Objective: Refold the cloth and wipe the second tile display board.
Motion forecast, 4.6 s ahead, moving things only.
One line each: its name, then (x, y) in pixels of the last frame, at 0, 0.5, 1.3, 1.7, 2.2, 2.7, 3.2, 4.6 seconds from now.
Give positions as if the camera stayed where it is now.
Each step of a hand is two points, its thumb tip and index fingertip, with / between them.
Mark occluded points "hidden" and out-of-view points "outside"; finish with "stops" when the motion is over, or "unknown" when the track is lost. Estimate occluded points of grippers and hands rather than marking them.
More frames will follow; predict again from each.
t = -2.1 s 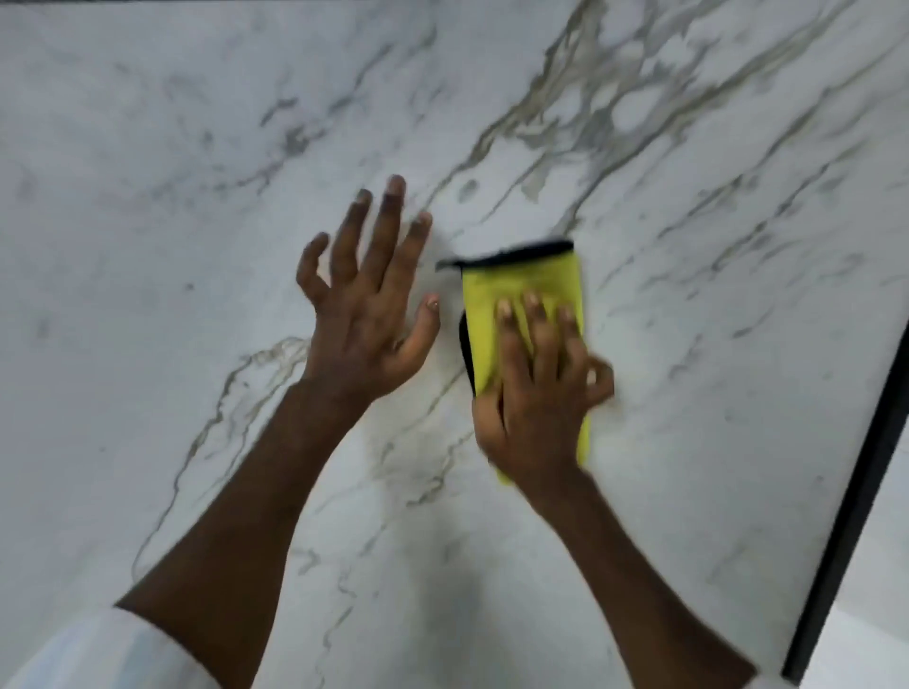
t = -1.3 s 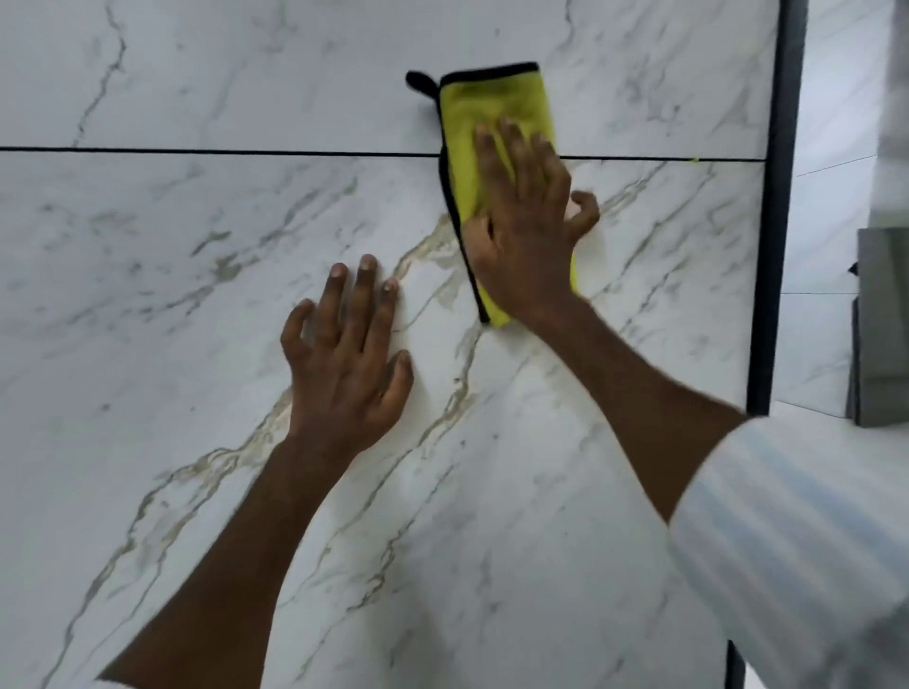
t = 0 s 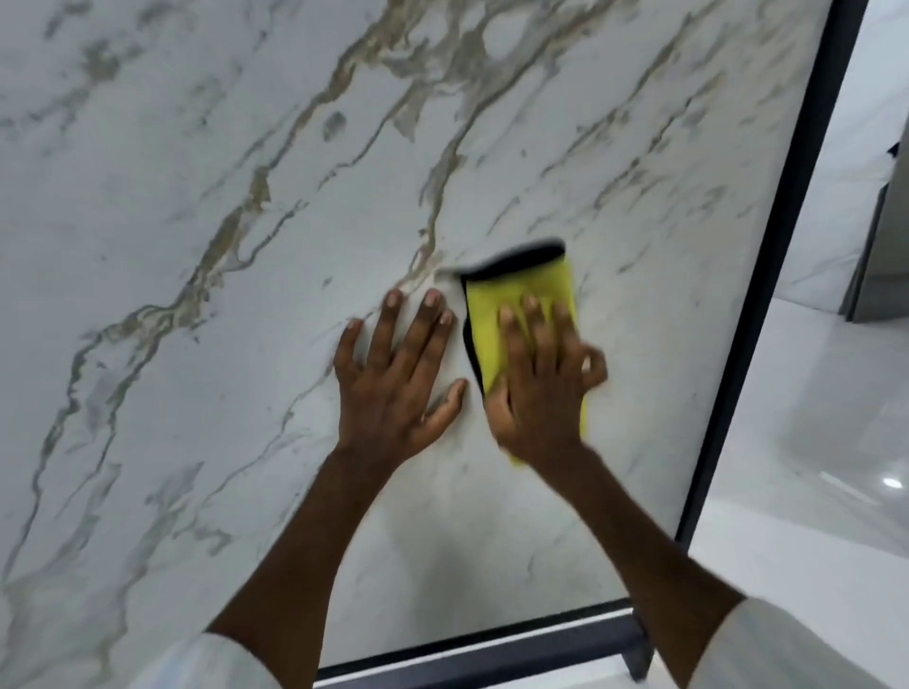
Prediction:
yellow cloth with black trim: (524, 341) (514, 503) (524, 561) (540, 521) (547, 533) (582, 467) (607, 202) (670, 233)
left hand: (454, 369)/(432, 304) (452, 488)/(438, 437) (458, 530)/(442, 481) (473, 530)/(468, 488) (480, 487)/(463, 437) (493, 380)/(476, 319) (485, 264)/(477, 192) (565, 342)/(566, 274)
right hand: (506, 356)/(512, 285) (498, 530)/(498, 485) (499, 583)/(509, 540) (520, 547)/(536, 503) (527, 549)/(538, 503) (552, 486)/(575, 432) (579, 249)/(604, 165) (639, 284)/(672, 206)

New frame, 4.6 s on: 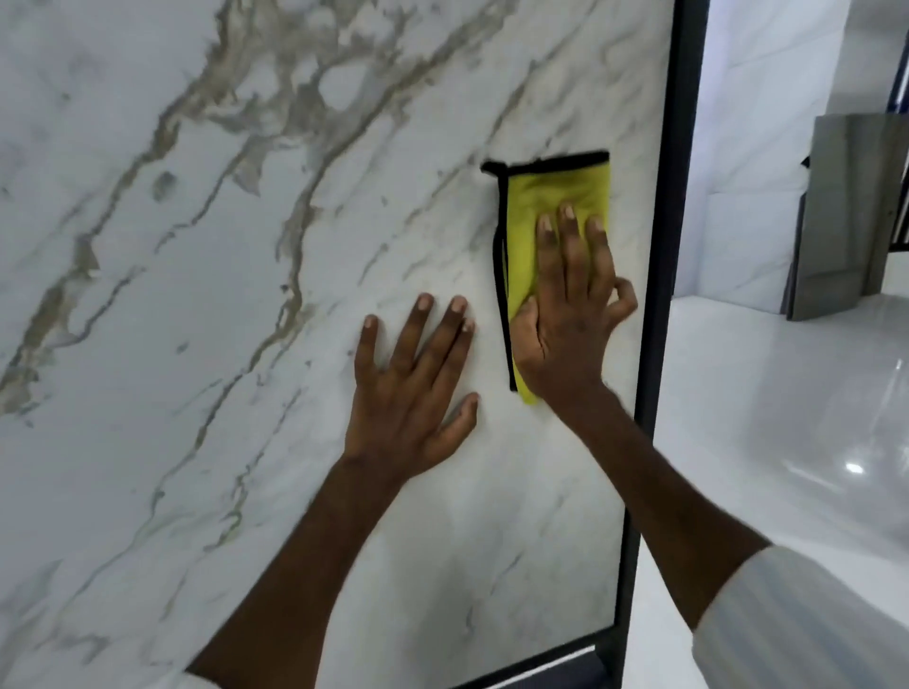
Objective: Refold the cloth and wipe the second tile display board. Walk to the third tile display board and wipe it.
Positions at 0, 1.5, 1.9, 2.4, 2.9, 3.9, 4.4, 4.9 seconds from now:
yellow cloth with black trim: (554, 267) (585, 623) (605, 528) (606, 412) (611, 330) (665, 76) (707, 168) outside
left hand: (466, 384)/(456, 315) (495, 522)/(494, 472) (493, 519)/(492, 470) (532, 399)/(521, 326) (501, 252)/(479, 158) (493, 262)/(477, 177) (480, 252)/(469, 201) unknown
right hand: (532, 319)/(551, 240) (570, 632)/(588, 587) (584, 547)/(603, 499) (583, 427)/(601, 362) (560, 336)/(607, 283) (588, 102)/outside (683, 144)/(698, 142) outside

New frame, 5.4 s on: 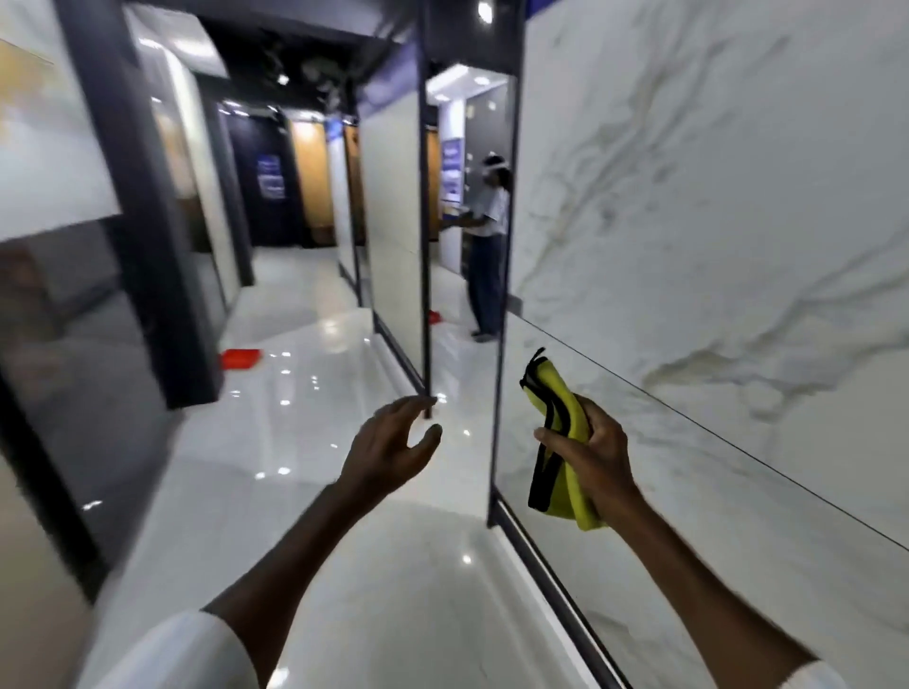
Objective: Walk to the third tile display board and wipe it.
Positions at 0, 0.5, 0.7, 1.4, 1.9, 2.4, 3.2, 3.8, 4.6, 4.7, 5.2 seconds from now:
yellow cloth with black trim: (561, 443) (354, 284) (346, 264) (308, 220) (312, 212) (299, 202) (301, 204) (298, 198) (315, 193) (316, 189) (328, 183)
left hand: (428, 422)/(426, 397) (247, 274)/(252, 264) (257, 256)/(258, 247) (250, 210)/(246, 206) (271, 207)/(272, 206) (260, 197)/(257, 195) (275, 201)/(275, 197) (273, 194)/(271, 191) (299, 188)/(301, 186) (300, 186)/(302, 183) (315, 180)/(317, 177)
right hand: (528, 429)/(543, 400) (329, 277)/(343, 254) (328, 258)/(336, 237) (293, 213)/(300, 203) (304, 210)/(308, 199) (291, 198)/(295, 190) (295, 200)/(299, 194) (292, 195)/(295, 191) (312, 191)/(314, 187) (313, 188)/(316, 186) (326, 181)/(329, 178)

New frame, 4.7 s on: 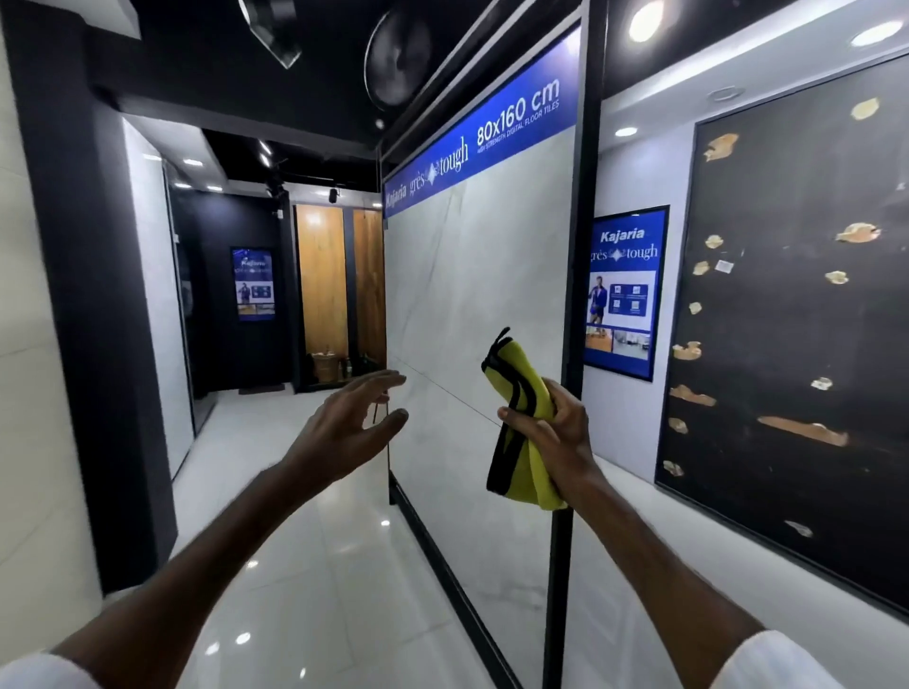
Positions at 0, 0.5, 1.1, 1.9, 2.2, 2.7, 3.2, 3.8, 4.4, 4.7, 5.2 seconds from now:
yellow cloth with black trim: (525, 423) (504, 336) (547, 254) (551, 261) (553, 218) (564, 154) (550, 266) (546, 319) (545, 360) (542, 359) (540, 414)
left hand: (405, 412)/(405, 375) (432, 322)/(441, 305) (498, 271)/(507, 255) (524, 276)/(525, 250) (519, 254)/(521, 226) (534, 246)/(533, 217) (535, 246)/(535, 217) (526, 325)/(526, 297) (522, 363)/(527, 336) (528, 367)/(530, 341) (520, 363)/(523, 339)
right hand: (501, 416)/(516, 397) (491, 325)/(506, 310) (540, 261)/(537, 231) (544, 258)/(554, 227) (544, 218)/(552, 184) (548, 155)/(555, 118) (545, 266)/(551, 236) (542, 318)/(551, 294) (541, 360)/(551, 340) (540, 356)/(548, 337) (536, 414)/(545, 394)

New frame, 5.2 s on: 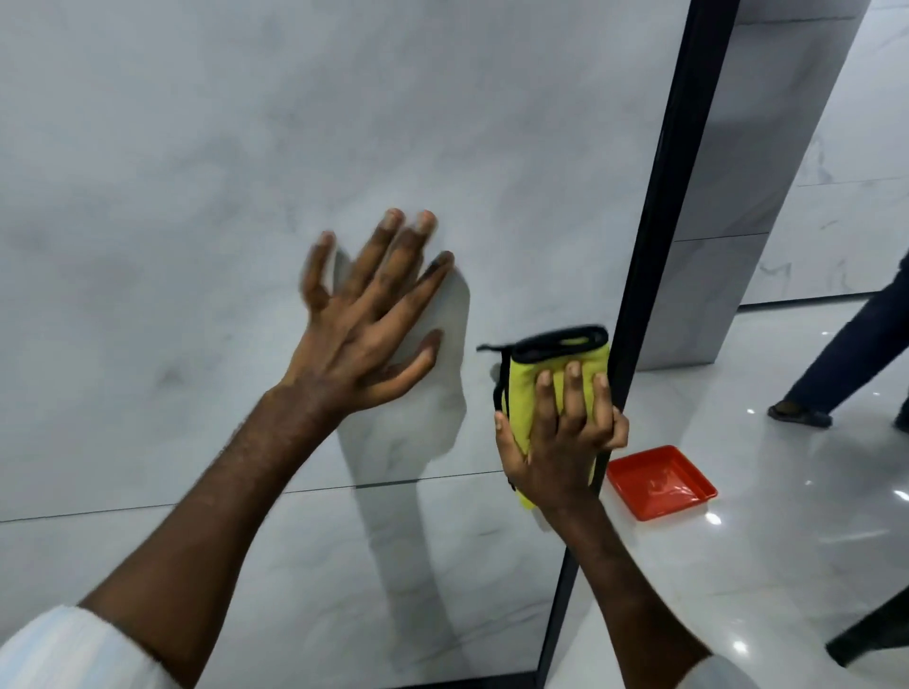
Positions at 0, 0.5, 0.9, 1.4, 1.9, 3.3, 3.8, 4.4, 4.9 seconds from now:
yellow cloth with black trim: (552, 409) (504, 437) (503, 111) outside outside hidden outside (293, 197) (337, 394)
left hand: (427, 317)/(421, 237) (365, 306)/(332, 225) (354, 308)/(337, 222) outside outside outside (107, 63)/outside (186, 298)/(134, 203) (115, 295)/(55, 200)
right hand: (497, 407)/(545, 359) (460, 424)/(504, 383) (433, 132)/(510, 16) outside outside unknown

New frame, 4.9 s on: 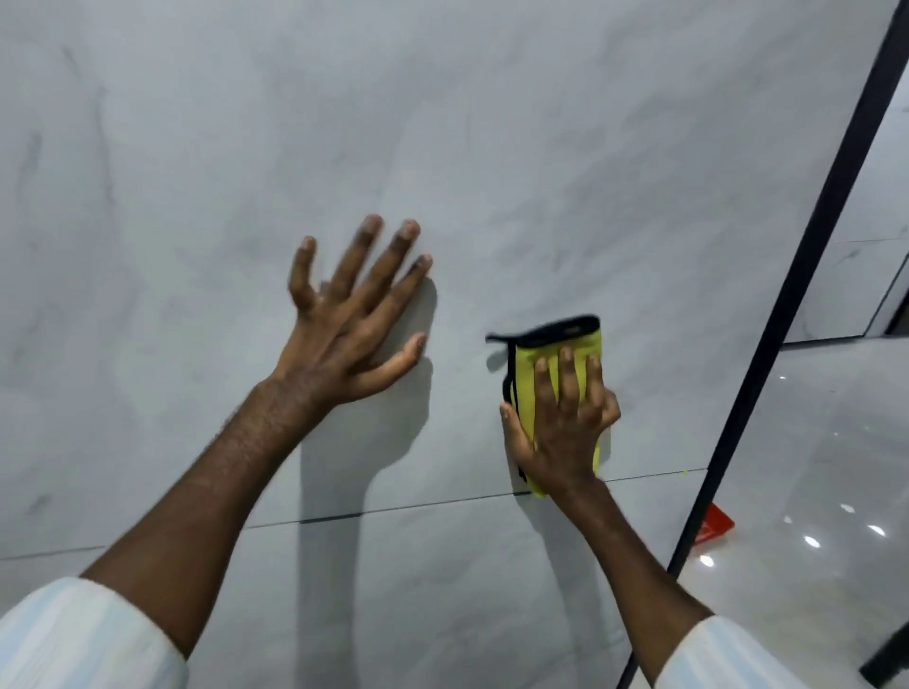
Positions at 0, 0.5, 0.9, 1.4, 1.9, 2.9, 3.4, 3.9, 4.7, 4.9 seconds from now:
yellow cloth with black trim: (557, 401) (503, 474) (466, 385) (475, 181) outside outside outside outside (254, 103) (283, 306)
left hand: (404, 317)/(396, 243) (381, 343)/(365, 276) (384, 346)/(371, 281) (378, 350)/(375, 283) (279, 70)/outside outside (173, 53)/outside (168, 60)/outside (144, 280)/(101, 188) (153, 285)/(115, 195)
right hand: (500, 387)/(540, 336) (460, 472)/(492, 429) (421, 375)/(471, 335) (413, 180)/(468, 98) outside outside outside outside (194, 101)/outside (245, 301)/(261, 233)

